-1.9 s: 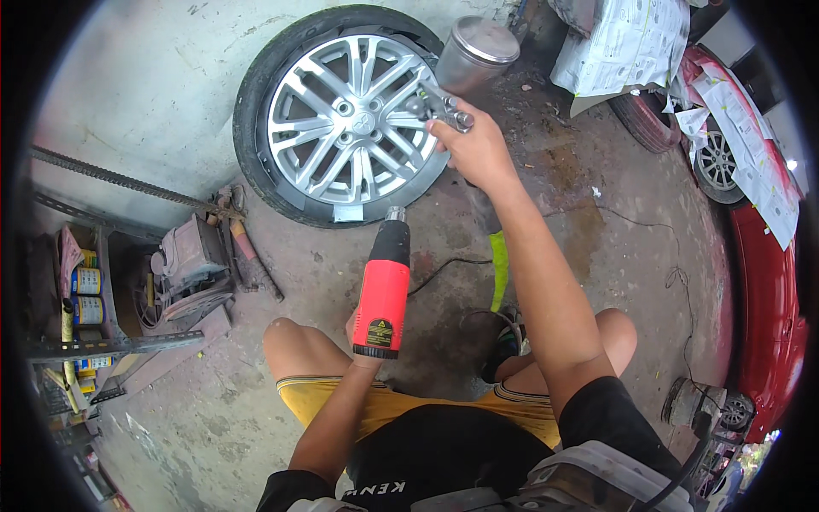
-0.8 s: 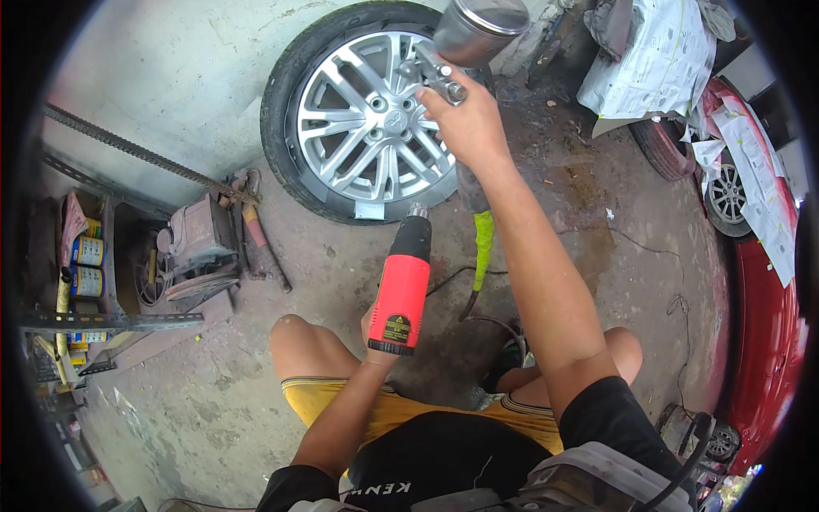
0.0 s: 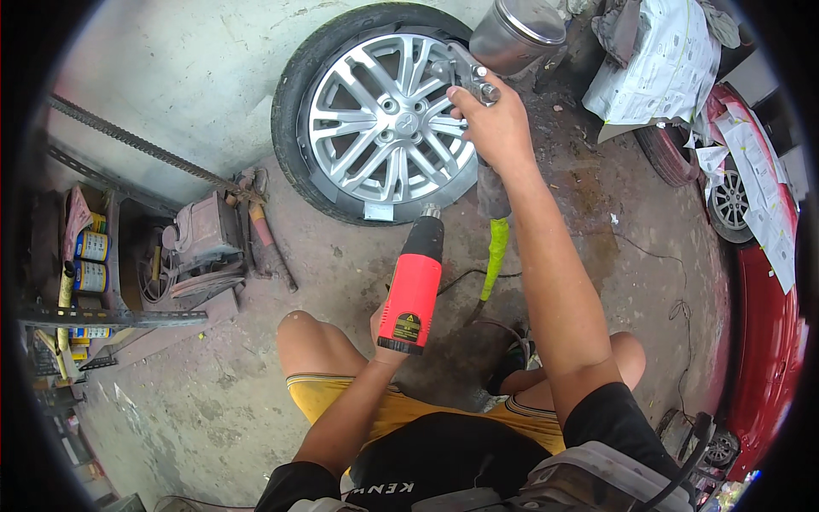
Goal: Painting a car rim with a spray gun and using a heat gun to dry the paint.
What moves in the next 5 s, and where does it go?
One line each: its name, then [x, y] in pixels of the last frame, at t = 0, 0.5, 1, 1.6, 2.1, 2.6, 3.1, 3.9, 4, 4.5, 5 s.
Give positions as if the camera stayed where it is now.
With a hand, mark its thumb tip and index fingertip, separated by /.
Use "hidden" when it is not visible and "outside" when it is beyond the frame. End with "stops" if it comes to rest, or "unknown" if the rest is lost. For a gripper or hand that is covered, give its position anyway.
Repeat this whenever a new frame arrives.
red and black heat gun: [413, 287] [407, 286] [368, 293] [340, 320] [339, 315] [370, 309] [379, 303] [388, 301] [386, 299] [399, 302] [389, 309]
metal spray gun with paint cup: [480, 67] [435, 63] [413, 117] [415, 203] [532, 183] [478, 180] [441, 141] [413, 61] [453, 57] [532, 87] [526, 92]
left hand: [410, 311]/[409, 292] [405, 310]/[402, 297] [387, 311]/[381, 303] [369, 335]/[368, 333] [364, 330]/[366, 331] [381, 329]/[380, 322] [387, 333]/[382, 319] [399, 329]/[392, 314] [397, 327]/[391, 314] [405, 335]/[405, 319] [396, 339]/[393, 325]
right hand: [452, 91]/[465, 64] [405, 96]/[415, 63] [391, 159]/[399, 120] [401, 243]/[399, 201] [508, 214]/[517, 185] [463, 217]/[468, 182] [434, 176]/[437, 139] [412, 92]/[415, 88] [435, 89]/[444, 87] [520, 110]/[520, 112] [516, 114]/[510, 115]

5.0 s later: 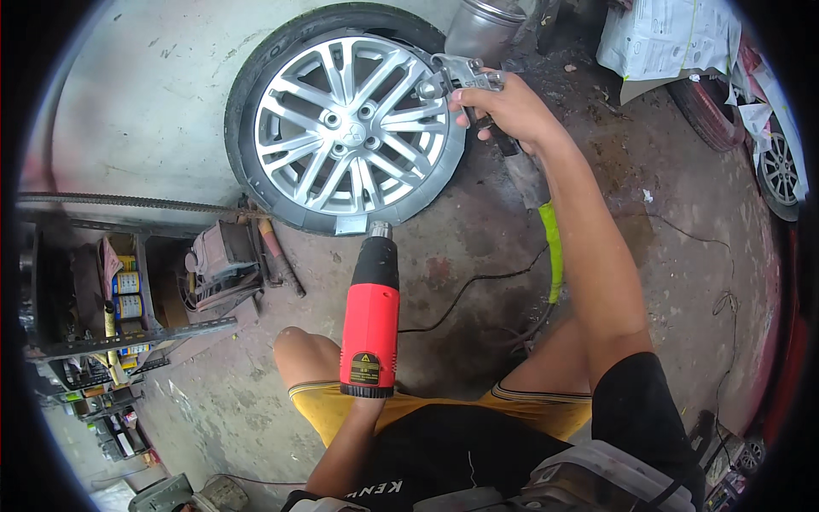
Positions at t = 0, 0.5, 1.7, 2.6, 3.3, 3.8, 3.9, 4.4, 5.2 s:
red and black heat gun: [372, 317] [356, 314] [353, 305] [317, 222] [407, 279] [303, 272] [314, 273] [335, 202] [369, 240]
metal spray gun with paint cup: [463, 68] [457, 190] [363, 257] [511, 213] [514, 229] [500, 232] [500, 236] [482, 239] [494, 240]
left hand: [379, 346]/[377, 333] [370, 348]/[366, 338] [370, 341]/[368, 324] [347, 249]/[343, 249] [417, 313]/[409, 297] [337, 293]/[332, 294] [347, 294]/[342, 295] [362, 242]/[351, 225] [387, 277]/[382, 267]
right hand: [452, 100]/[452, 101] [437, 217]/[447, 184] [352, 280]/[362, 256] [472, 241]/[493, 202] [471, 254]/[496, 215] [461, 260]/[481, 221] [460, 261]/[480, 223] [446, 269]/[466, 231] [457, 267]/[483, 226]

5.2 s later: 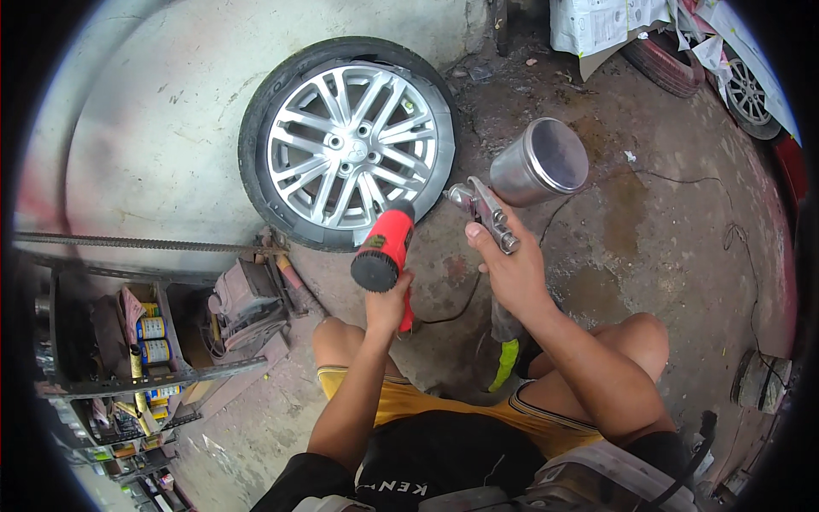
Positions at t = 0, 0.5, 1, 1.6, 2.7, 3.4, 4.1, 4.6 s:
red and black heat gun: [386, 243] [298, 275] [320, 206] [397, 245] [395, 196] [311, 253] [359, 209] [402, 242]
left hand: [409, 273]/[403, 267] [337, 283]/[330, 281] [362, 224]/[353, 224] [417, 276]/[409, 269] [419, 224]/[412, 222] [347, 263]/[338, 261] [388, 240]/[377, 236] [416, 275]/[410, 263]

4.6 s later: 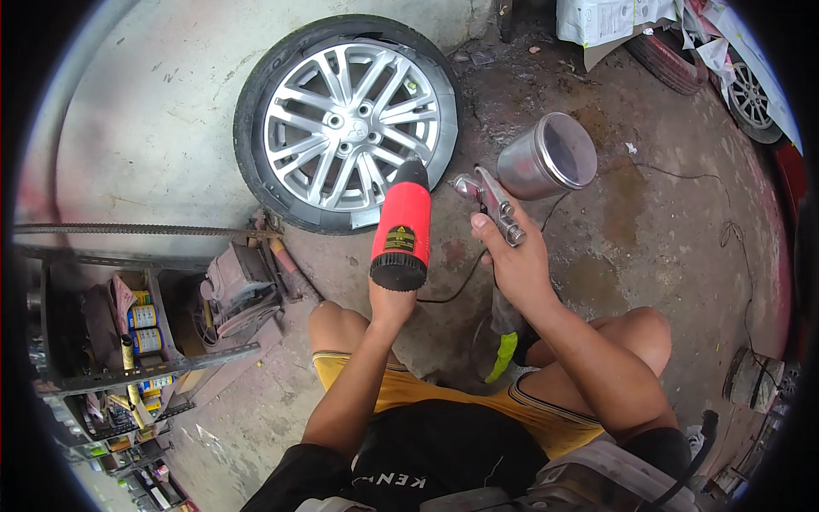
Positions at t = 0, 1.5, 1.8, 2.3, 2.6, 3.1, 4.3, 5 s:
red and black heat gun: [404, 224] [360, 262] [347, 280] [356, 299] [364, 298] [367, 299] [351, 304] [352, 310]
metal spray gun with paint cup: [504, 189] [500, 192] [445, 211] [427, 198] [397, 209] [379, 202] [370, 202] [349, 205]
left hand: [418, 259]/[412, 246] [383, 291]/[378, 287] [375, 300]/[368, 302] [385, 317]/[376, 315] [389, 322]/[379, 315] [390, 328]/[381, 312] [379, 325]/[373, 321] [377, 332]/[375, 329]
right hand: [478, 217]/[489, 186] [473, 217]/[483, 186] [429, 246]/[435, 201] [405, 234]/[412, 194] [386, 246]/[389, 206] [369, 240]/[371, 201] [361, 235]/[364, 198] [337, 233]/[342, 196]

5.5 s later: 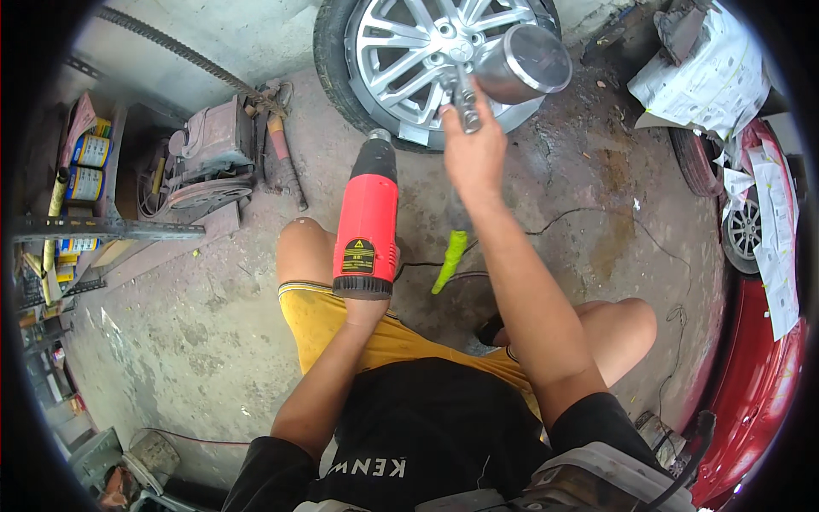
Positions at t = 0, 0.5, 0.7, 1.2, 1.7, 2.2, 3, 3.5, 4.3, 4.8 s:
red and black heat gun: [369, 219] [384, 222] [384, 223] [371, 222] [387, 216] [496, 150] [505, 180] [397, 183] [365, 191] [365, 201]
metal spray gun with paint cup: [476, 87] [489, 34] [458, 34] [458, 80] [501, 102] [601, 153] [592, 144] [541, 134] [495, 127] [517, 128]
left hand: [394, 251]/[386, 247] [400, 260]/[397, 252] [398, 261]/[398, 251] [392, 251]/[387, 250] [404, 251]/[399, 238] [507, 209]/[512, 199] [515, 235]/[517, 230] [411, 253]/[380, 204] [381, 246]/[368, 229] [371, 258]/[357, 226]
right hand: [445, 108]/[471, 79] [460, 59]/[468, 48] [433, 65]/[437, 54] [433, 110]/[442, 83] [467, 122]/[484, 96] [564, 163]/[563, 145] [558, 155]/[562, 126] [518, 157]/[529, 129] [474, 143]/[486, 120] [496, 138]/[511, 118]

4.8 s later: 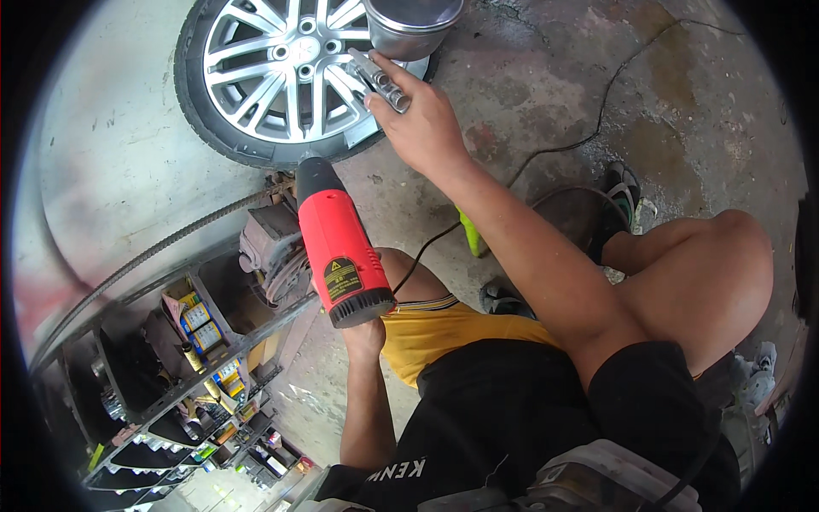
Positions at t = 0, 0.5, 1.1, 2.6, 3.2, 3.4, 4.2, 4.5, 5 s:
red and black heat gun: [338, 242] [328, 256] [321, 263] [365, 234] [366, 228] [360, 233] [339, 253] [360, 243] [400, 218]
metal spray gun with paint cup: [383, 67] [378, 56] [358, 63] [295, 78] [319, 35] [375, 54] [378, 126] [357, 88] [338, 107]
left hand: [369, 283]/[354, 259] [372, 283]/[365, 281] [362, 284]/[355, 269] [400, 255]/[396, 259] [402, 249]/[401, 253] [396, 253]/[399, 257] [381, 271]/[383, 272] [399, 262]/[401, 263] [431, 241]/[413, 235]
right hand: [368, 103]/[372, 64] [361, 90]/[370, 48] [347, 100]/[352, 64] [305, 109]/[308, 95] [322, 82]/[323, 50] [363, 107]/[361, 58] [377, 160]/[369, 121] [356, 126]/[358, 98] [349, 143]/[341, 105]

